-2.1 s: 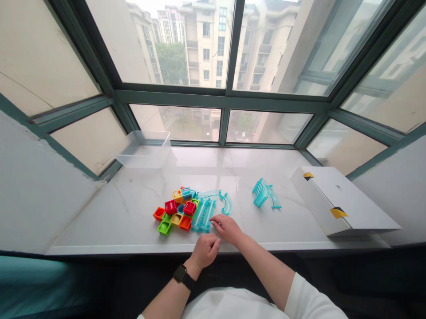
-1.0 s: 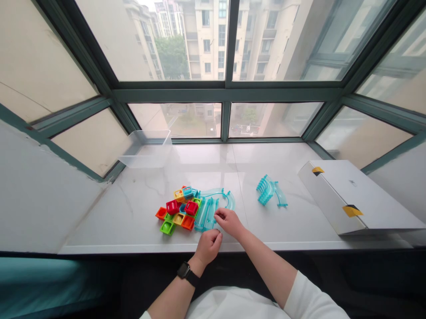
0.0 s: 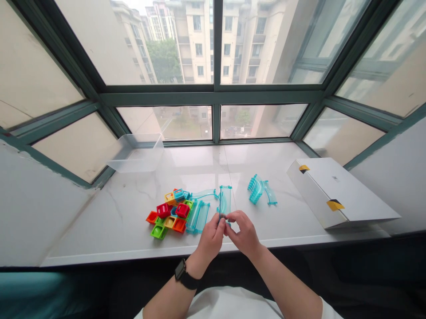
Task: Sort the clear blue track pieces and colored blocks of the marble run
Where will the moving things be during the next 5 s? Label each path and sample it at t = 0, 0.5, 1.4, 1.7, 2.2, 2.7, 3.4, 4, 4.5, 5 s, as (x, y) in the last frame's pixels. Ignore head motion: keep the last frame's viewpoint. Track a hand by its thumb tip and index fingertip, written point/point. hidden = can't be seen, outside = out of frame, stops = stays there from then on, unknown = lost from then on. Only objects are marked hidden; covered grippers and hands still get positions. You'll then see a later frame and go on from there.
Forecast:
clear blue straight track piece: (225, 201) (228, 206) (232, 223) (235, 225) (236, 200) (237, 193) stops
left hand: (224, 220)/(227, 224) (225, 220)/(225, 228) (224, 230)/(220, 242) (225, 235)/(227, 240) (239, 210)/(237, 214) (240, 203)/(234, 204) (235, 204)/(235, 203) (235, 205)/(236, 203) (235, 205)/(237, 202) (218, 233)/(220, 235)
right hand: (228, 224)/(226, 219) (234, 219)/(240, 202) (242, 205)/(239, 207) (245, 208)/(241, 210) (258, 218)/(254, 216) stops

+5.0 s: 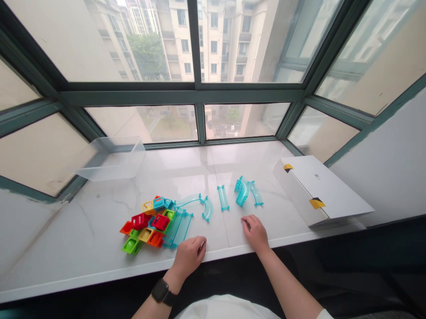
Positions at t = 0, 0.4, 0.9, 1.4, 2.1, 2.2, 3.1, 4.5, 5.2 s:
clear blue straight track piece: (182, 229) (182, 229) (182, 229) (188, 227) (210, 213) (210, 213) (211, 219) (210, 212) (223, 196)
left hand: (203, 242)/(206, 244) (202, 239)/(206, 240) (180, 244)/(184, 234) (182, 246)/(185, 236) (195, 248)/(194, 234) (205, 241)/(204, 226) (207, 234)/(206, 245) (213, 228)/(214, 236) (223, 211)/(219, 196)
right hand: (246, 222)/(242, 221) (243, 224)/(238, 224) (194, 234)/(193, 235) (194, 232)/(194, 237) (213, 223)/(215, 228) (213, 223)/(216, 229) (212, 225)/(218, 240) (218, 232)/(216, 231) (229, 210)/(228, 208)

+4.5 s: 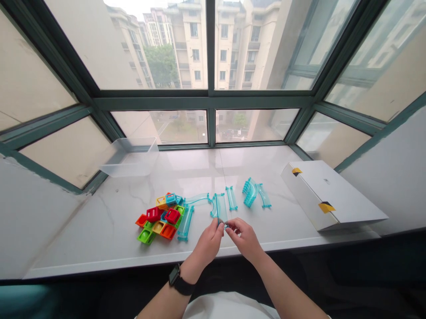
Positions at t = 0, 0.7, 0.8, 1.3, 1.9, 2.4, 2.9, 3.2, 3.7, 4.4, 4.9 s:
clear blue straight track piece: (220, 208) (232, 195) stops
left hand: (222, 223)/(223, 231) (231, 210)/(227, 195) (230, 207)/(228, 194) (229, 208)/(232, 205) (228, 208)/(232, 203) (229, 208)/(232, 204) (229, 207)/(232, 205) (228, 207)/(231, 206) (228, 207)/(231, 206) (227, 207)/(231, 207) (227, 209)/(231, 203)
right hand: (228, 228)/(225, 227) (237, 209)/(236, 207) stops

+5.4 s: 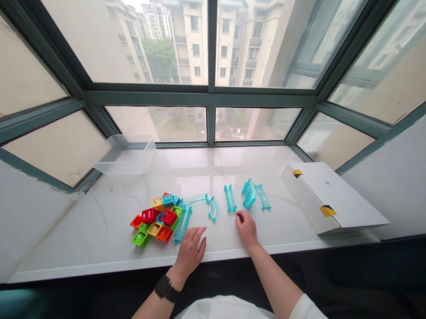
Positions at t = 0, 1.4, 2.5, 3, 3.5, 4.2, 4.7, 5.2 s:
clear blue curved track piece: (214, 208) (210, 222) (217, 220) (221, 226) (220, 214) (242, 204) (256, 186) (252, 185)
left hand: (203, 238)/(207, 229) (204, 240)/(205, 226) (214, 231)/(213, 237) (216, 234)/(217, 238) (217, 225)/(219, 231) (236, 222)/(239, 216) (247, 201)/(248, 196) (248, 195)/(249, 193)
right hand: (239, 217)/(236, 216) (220, 233)/(218, 233) (219, 221)/(221, 227) (222, 211)/(224, 227) (226, 225)/(228, 212) (250, 223)/(246, 221) (262, 198)/(259, 198) (256, 197)/(253, 196)

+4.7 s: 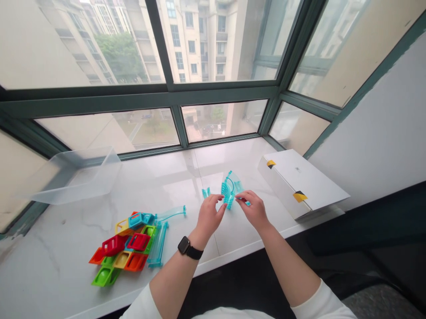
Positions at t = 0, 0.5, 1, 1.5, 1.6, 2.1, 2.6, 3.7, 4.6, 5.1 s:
clear blue wavy track piece: (171, 214) (171, 214) (171, 214) (171, 214) (171, 214) (171, 214) (171, 214) (171, 214) (170, 216) (181, 220)
left hand: (225, 204)/(225, 199) (226, 197)/(226, 194) (225, 197)/(226, 194) (224, 197)/(226, 195) (224, 197)/(226, 195) (224, 197)/(226, 195) (224, 198)/(226, 196) (192, 254)/(195, 255) (191, 256)/(190, 268) (189, 253)/(189, 264)
right hand: (238, 199)/(236, 199) (233, 198)/(231, 197) (232, 198)/(229, 196) (232, 199)/(229, 197) (232, 199)/(229, 197) (234, 199)/(230, 195) (233, 203)/(237, 196) (223, 229)/(220, 231) (182, 217)/(180, 205) (188, 226)/(191, 222)

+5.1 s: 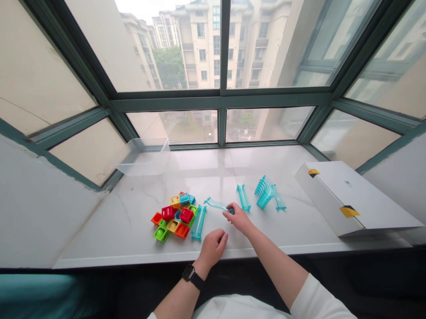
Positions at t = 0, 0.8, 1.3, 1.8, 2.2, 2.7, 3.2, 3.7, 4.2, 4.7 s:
clear blue wavy track piece: (218, 206) (222, 218) (221, 217) (227, 211) (226, 212) (225, 212) (280, 191) (285, 192) (280, 193) (279, 194)
left hand: (225, 234)/(224, 244) (221, 211)/(226, 224) (216, 210)/(226, 225) (236, 230)/(232, 232) (230, 225)/(231, 229) (229, 222)/(229, 224) (231, 224)/(233, 228) stops
right hand: (224, 212)/(226, 210) (232, 228)/(228, 230) (233, 225)/(228, 228) (236, 222)/(234, 227) (237, 223)/(231, 221) (232, 232)/(231, 215) (277, 213)/(286, 199) (283, 203)/(288, 197) (277, 202)/(282, 195) (276, 202)/(281, 196)

